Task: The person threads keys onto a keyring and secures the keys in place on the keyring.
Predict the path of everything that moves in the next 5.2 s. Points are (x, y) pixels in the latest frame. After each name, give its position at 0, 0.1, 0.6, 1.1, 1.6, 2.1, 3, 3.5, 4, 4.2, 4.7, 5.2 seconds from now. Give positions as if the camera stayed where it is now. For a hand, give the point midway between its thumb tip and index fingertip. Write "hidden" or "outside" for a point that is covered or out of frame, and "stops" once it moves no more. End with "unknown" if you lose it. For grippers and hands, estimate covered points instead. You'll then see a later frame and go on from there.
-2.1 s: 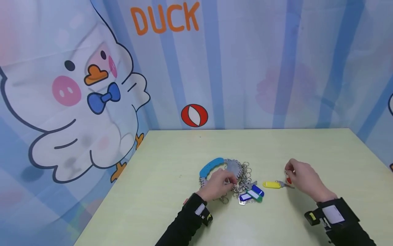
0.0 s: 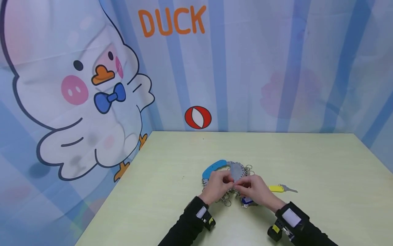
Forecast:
right hand: (231, 182) (230, 182) (231, 179) (233, 179) (237, 177) (233, 180) stops

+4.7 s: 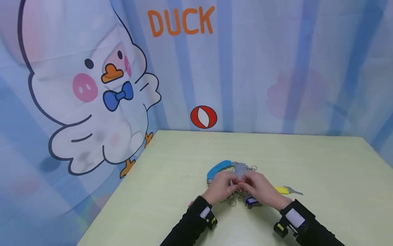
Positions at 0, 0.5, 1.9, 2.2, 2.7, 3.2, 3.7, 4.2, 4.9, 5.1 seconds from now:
right hand: (237, 181) (236, 182) (243, 173) (246, 174) (246, 174) (246, 174) (247, 173) (247, 173) (249, 175) (251, 177)

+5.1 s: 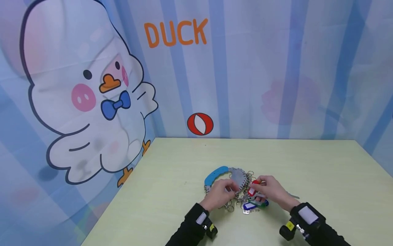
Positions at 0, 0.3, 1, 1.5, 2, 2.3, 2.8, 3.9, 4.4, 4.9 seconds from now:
key with red tag: (254, 189) (257, 196) stops
key with yellow tag: (290, 195) (290, 195) (279, 193) (279, 191) (276, 187) (271, 176) (270, 174) (262, 172) stops
left hand: (233, 187) (232, 186) (244, 180) (248, 179) (248, 180) (248, 181) (250, 181) (248, 173) stops
right hand: (247, 181) (257, 178) (275, 186) (275, 185) (271, 181) (265, 171) (263, 166) (247, 177) stops

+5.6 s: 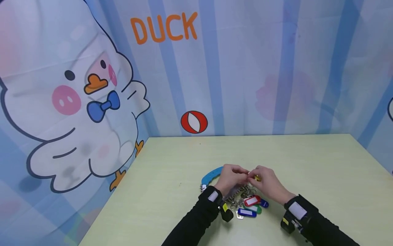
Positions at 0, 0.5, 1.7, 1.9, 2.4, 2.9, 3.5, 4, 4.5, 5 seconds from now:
key with yellow tag: (257, 178) (256, 180) (253, 179) (251, 179) (252, 181) (250, 179) (250, 185) (250, 185) (253, 181) (257, 183)

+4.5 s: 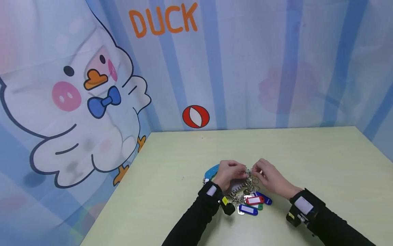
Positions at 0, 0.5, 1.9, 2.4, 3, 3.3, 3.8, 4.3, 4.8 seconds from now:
key with yellow tag: (256, 176) (260, 178) (259, 183) (257, 182) (258, 175) (260, 176) (260, 179) (258, 176) (267, 170)
left hand: (242, 164) (245, 168) (247, 170) (245, 167) (244, 169) (247, 169) (247, 169) (244, 168) (247, 171)
right hand: (248, 170) (250, 165) (248, 174) (247, 170) (248, 172) (248, 168) (247, 169) (248, 171) (256, 166)

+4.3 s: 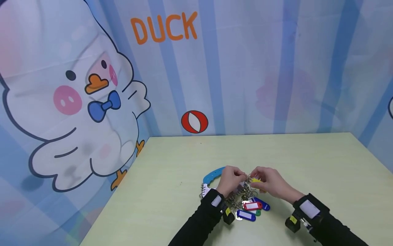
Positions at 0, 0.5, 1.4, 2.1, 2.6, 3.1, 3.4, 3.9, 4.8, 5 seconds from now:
metal key organizer ring with blue handle: (228, 187) (228, 186) (228, 187) (227, 187) (227, 187) (228, 188) (227, 186) (228, 183) (227, 155) (225, 150)
key with red tag: (252, 206) (252, 206) (252, 206) (252, 206) (252, 206) (252, 206) (252, 206) (253, 210) (219, 188) (221, 186)
key with yellow tag: (256, 180) (265, 175) (265, 176) (265, 176) (265, 176) (267, 185) (267, 186) (266, 188) (257, 188) (257, 183)
left hand: (243, 173) (245, 176) (246, 177) (246, 176) (246, 176) (230, 170) (212, 171) (220, 164) (220, 138) (218, 133)
right hand: (246, 176) (253, 171) (257, 170) (258, 170) (259, 170) (262, 180) (268, 179) (262, 173) (238, 169) (239, 166)

